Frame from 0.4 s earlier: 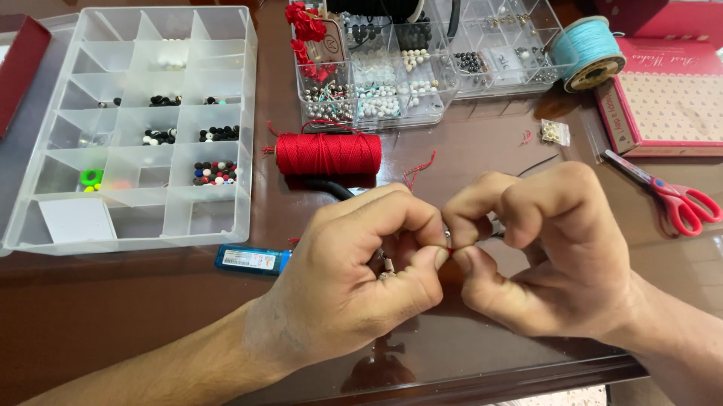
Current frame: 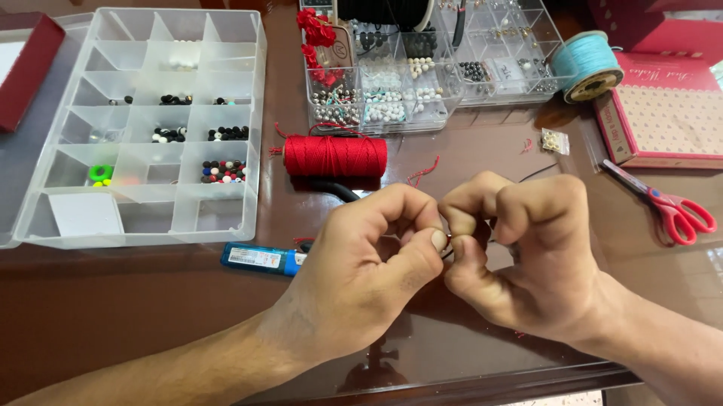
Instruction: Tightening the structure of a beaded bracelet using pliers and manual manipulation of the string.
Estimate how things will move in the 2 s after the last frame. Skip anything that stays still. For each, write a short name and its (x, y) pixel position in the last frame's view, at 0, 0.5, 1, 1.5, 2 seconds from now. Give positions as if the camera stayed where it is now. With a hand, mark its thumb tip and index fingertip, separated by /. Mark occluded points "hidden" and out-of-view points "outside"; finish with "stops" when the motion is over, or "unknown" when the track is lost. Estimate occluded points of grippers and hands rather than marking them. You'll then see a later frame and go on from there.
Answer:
red, black and silver beaded bracelet: (447, 240) (445, 240) (422, 261) (455, 231) (453, 233)
left hand: (443, 236)/(433, 249) (438, 236)/(423, 254) (406, 183)/(406, 188) (441, 239)/(435, 243) (449, 241)/(451, 244)
right hand: (451, 245)/(518, 237) (455, 252)/(514, 252) (469, 225)/(537, 240) (485, 242)/(541, 209) (515, 215)/(511, 158)

